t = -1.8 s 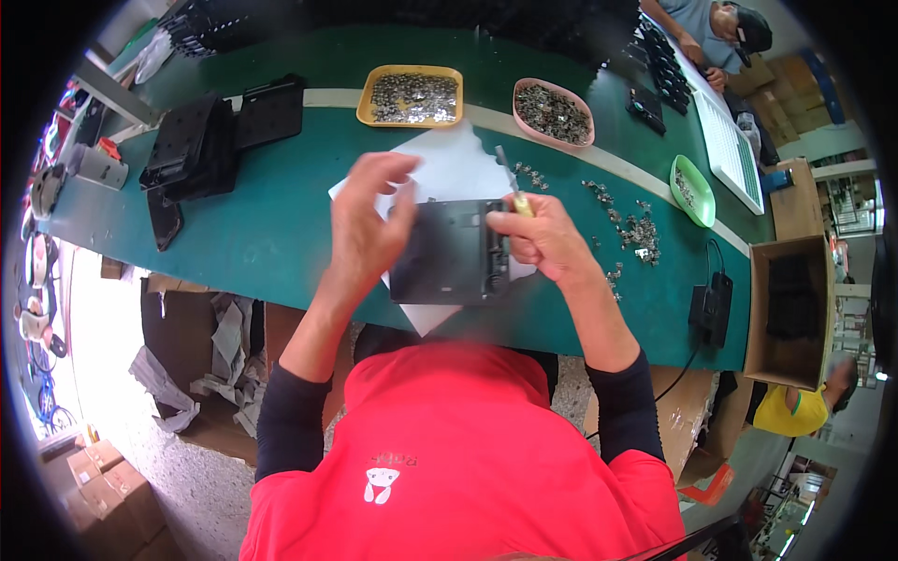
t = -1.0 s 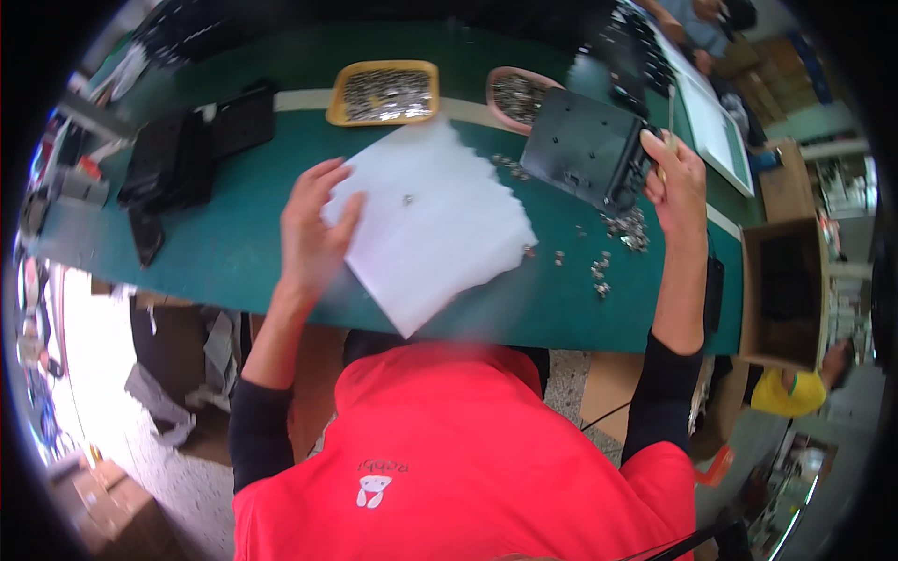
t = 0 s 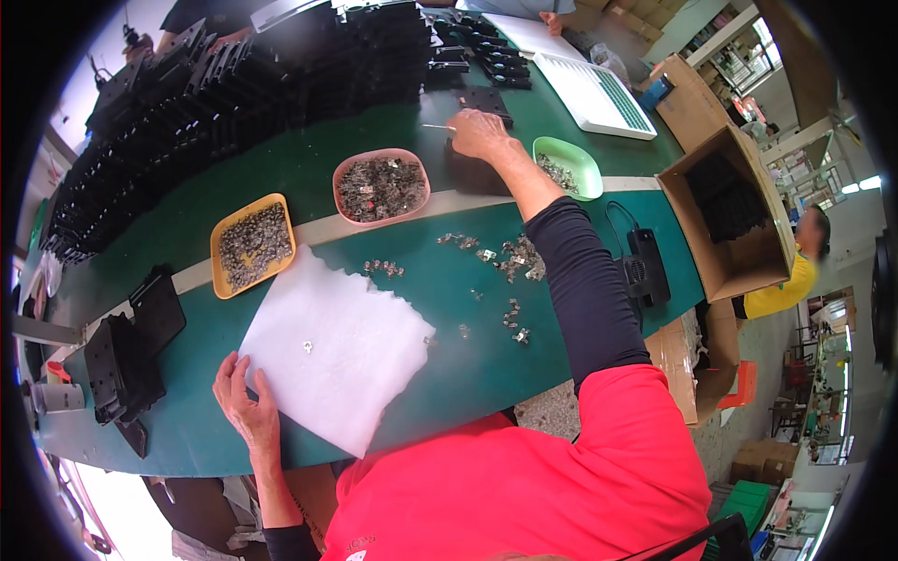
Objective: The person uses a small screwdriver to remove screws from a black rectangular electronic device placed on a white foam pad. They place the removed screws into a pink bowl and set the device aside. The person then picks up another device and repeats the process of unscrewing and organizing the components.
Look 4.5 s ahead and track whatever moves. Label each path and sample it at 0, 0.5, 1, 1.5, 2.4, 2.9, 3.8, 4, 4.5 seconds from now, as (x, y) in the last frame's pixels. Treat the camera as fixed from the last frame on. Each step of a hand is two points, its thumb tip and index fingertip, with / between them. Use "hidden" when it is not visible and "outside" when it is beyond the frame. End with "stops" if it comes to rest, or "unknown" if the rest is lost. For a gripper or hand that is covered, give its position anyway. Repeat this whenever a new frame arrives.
black rectangular plastic device: (159, 311) (159, 311) (159, 311) (159, 311) (155, 303) (169, 310) (347, 386) (372, 382) (376, 374)
small yellow-handled screwdriver: (449, 128) (503, 144) (499, 135) (496, 148) (535, 199) (487, 278) (422, 309) (405, 310) (395, 297)
left hand: (254, 375)/(243, 360) (214, 337)/(212, 328) (234, 354)/(231, 345) (239, 354)/(235, 344) (182, 323)/(166, 293) (183, 338)/(175, 315) (341, 433)/(354, 420) (387, 446)/(406, 444) (410, 400)/(352, 349)
right hand: (460, 135)/(455, 131) (499, 157)/(507, 160) (488, 151)/(500, 153) (492, 165)/(505, 170) (525, 213)/(528, 210) (471, 298)/(468, 292) (409, 333)/(405, 329) (397, 340)/(391, 331) (384, 326)/(380, 317)

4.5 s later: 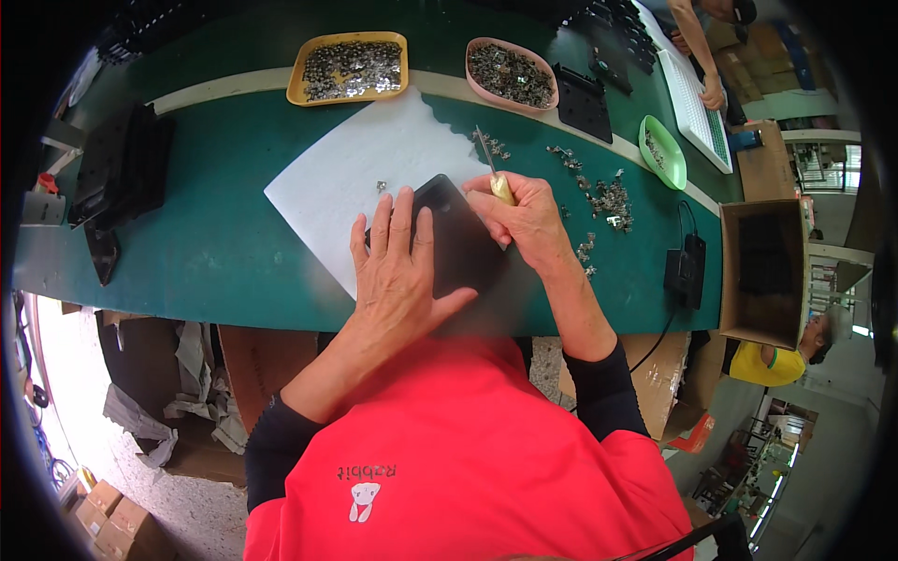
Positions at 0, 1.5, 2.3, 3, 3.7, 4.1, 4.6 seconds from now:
black rectangular plastic device: (442, 245) (448, 260) (449, 257) (451, 258) (445, 256) (415, 238) (410, 226)
small yellow-handled screwdriver: (495, 175) (474, 201) (475, 173) (458, 179) (452, 168) (456, 170) (450, 194)
left hand: (456, 292)/(424, 210) (439, 223)/(443, 218) (442, 257)/(425, 192) unknown
right hand: (472, 199)/(467, 191) (448, 226)/(447, 212) (472, 187)/(485, 194) (461, 187)/(473, 184) (446, 181)/(456, 180) (447, 180)/(455, 190) (461, 196)/(449, 179)

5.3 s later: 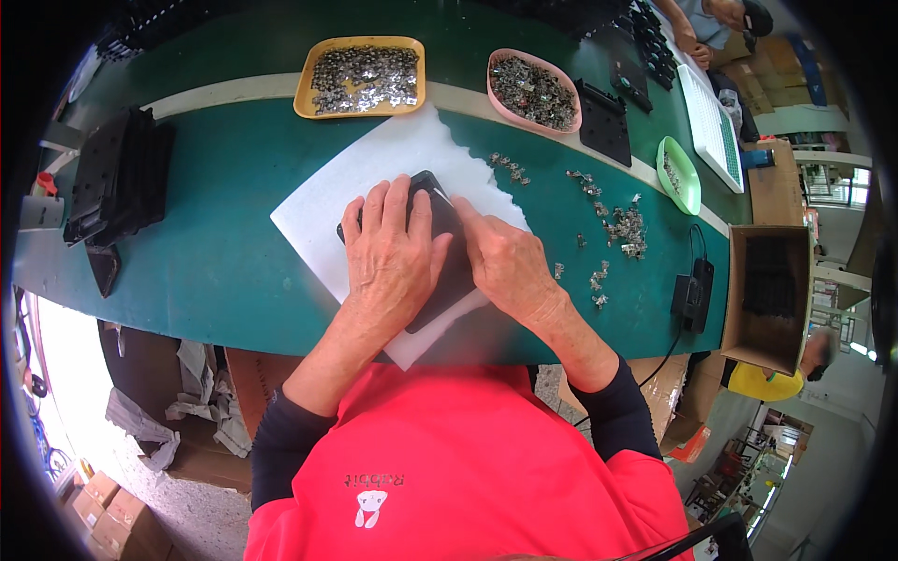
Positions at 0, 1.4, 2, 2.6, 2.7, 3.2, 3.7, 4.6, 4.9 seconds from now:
black rectangular plastic device: (418, 250) (427, 250) (424, 247) (424, 250) (423, 251) (439, 253) stops
left hand: (437, 241)/(423, 192) (442, 238)/(424, 189) (441, 235)/(424, 189) (440, 237)/(423, 191) (439, 237)/(422, 192) (439, 246)/(426, 200) (443, 248)/(430, 199) (438, 255)/(433, 200) (446, 256)/(434, 201)
right hand: (468, 238)/(460, 199) (487, 230)/(473, 203) (478, 216)/(478, 211) (488, 214)/(466, 192) (486, 215)/(464, 192) (490, 213)/(468, 197) (489, 220)/(477, 208) (468, 249)/(465, 199) (484, 243)/(465, 197)

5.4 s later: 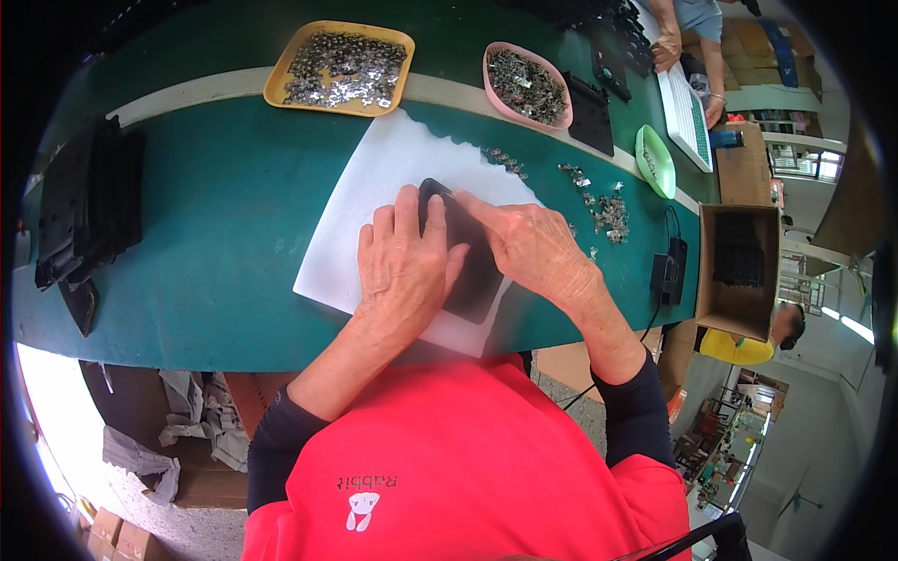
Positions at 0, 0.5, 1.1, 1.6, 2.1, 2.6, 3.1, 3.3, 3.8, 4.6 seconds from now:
black rectangular plastic device: (446, 252) (445, 252) (445, 252) (438, 244) (438, 247) (437, 250) (438, 236) (435, 238) (403, 260) (408, 263)
small yellow-handled screwdriver: (455, 198) (451, 198) (450, 197) (446, 188) (440, 186) (438, 193) (459, 197) (500, 218) (560, 191) (515, 314)
white foam pad: (415, 229) (415, 229) (415, 229) (415, 229) (415, 229) (415, 229) (415, 229) (415, 229) (406, 242) (391, 237)
left hand: (448, 253)/(435, 200) (445, 253)/(436, 200) (443, 250)/(435, 199) (443, 246)/(431, 195) (439, 249)/(432, 193) (443, 248)/(431, 194) (439, 234)/(426, 190) (426, 220)/(417, 187) (405, 210)/(416, 183) (422, 209)/(443, 193)
right hand: (495, 225)/(466, 192) (484, 236)/(463, 195) (467, 224)/(472, 218) (478, 225)/(460, 192) (465, 230)/(449, 184) (460, 231)/(450, 190) (479, 220)/(476, 205) (500, 233)/(495, 215) (547, 192)/(541, 189) (516, 317)/(520, 308)

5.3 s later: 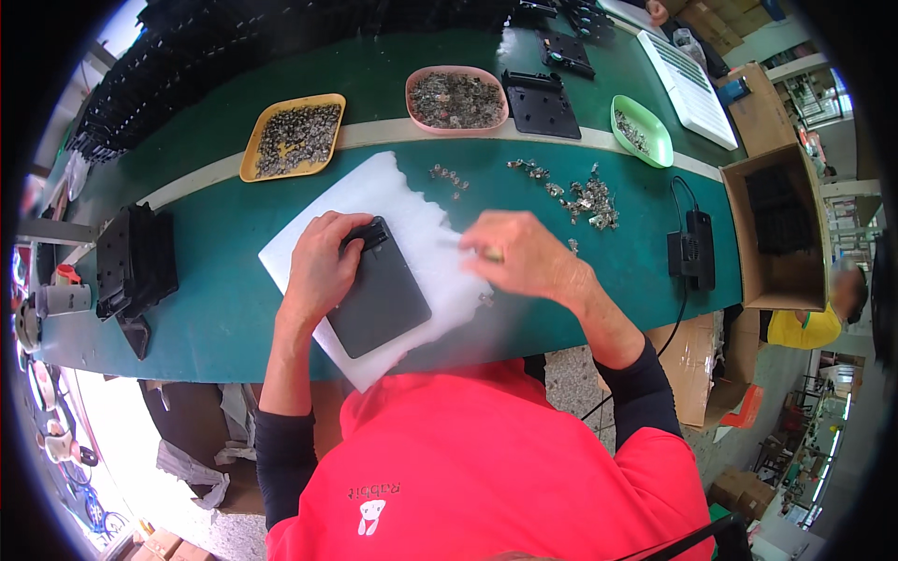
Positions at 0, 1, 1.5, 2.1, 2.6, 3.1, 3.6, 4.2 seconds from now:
black rectangular plastic device: (370, 289) (375, 289) (384, 298) (395, 323) (397, 341) (397, 341) (392, 333) (365, 310)
small yellow-handled screwdriver: (481, 251) (513, 220) (438, 166) (436, 203) (425, 220) (430, 216) (458, 203) (422, 239)
white foam pad: (375, 268) (375, 268) (379, 272) (385, 283) stops
left hand: (358, 241)/(368, 222) (360, 246)/(374, 223) (330, 254)/(329, 241) (361, 298)/(350, 282) (353, 287)/(354, 278) (358, 274)/(349, 270) (371, 245)/(366, 248) (359, 257)/(356, 262)
right hand: (473, 263)/(474, 250) (506, 226)/(510, 221) (443, 171)/(446, 168) (419, 217)/(425, 216) (408, 236)/(413, 237) (406, 237)/(414, 239) (430, 219)/(431, 224) (405, 255)/(411, 254)

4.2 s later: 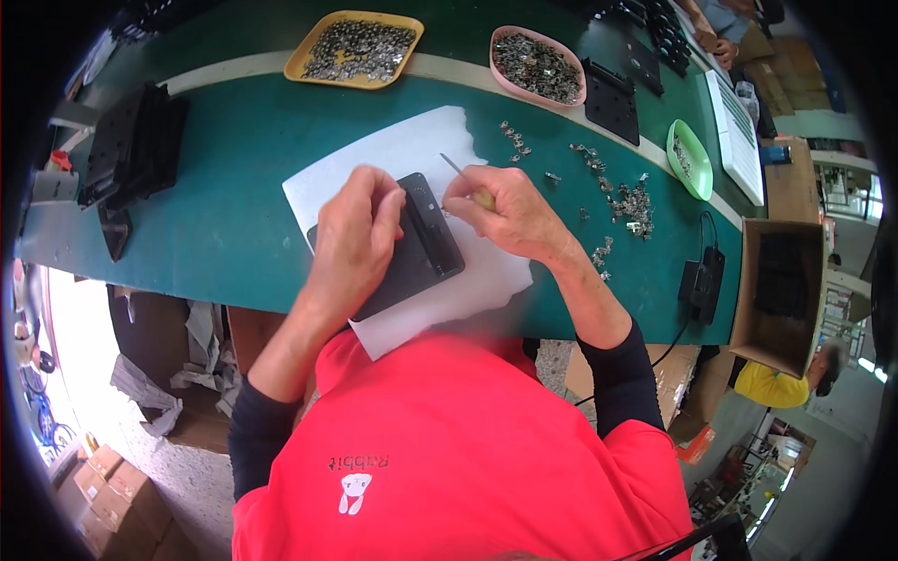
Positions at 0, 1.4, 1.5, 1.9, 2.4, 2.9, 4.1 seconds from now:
small yellow-handled screwdriver: (473, 189) (461, 213) (462, 204) (446, 228) (444, 247) (448, 192) (442, 201)
left hand: (402, 189)/(395, 194) (417, 225)/(421, 212) (405, 211)/(407, 200) (392, 200)/(395, 192) (395, 202)/(398, 193) (386, 196)/(387, 189) (378, 195)/(383, 192)
right hand: (450, 200)/(455, 202) (448, 217)/(448, 210) (453, 211)/(452, 206) (459, 222)/(453, 216) (460, 228)/(458, 223) (448, 217)/(450, 205) (438, 225)/(436, 212)

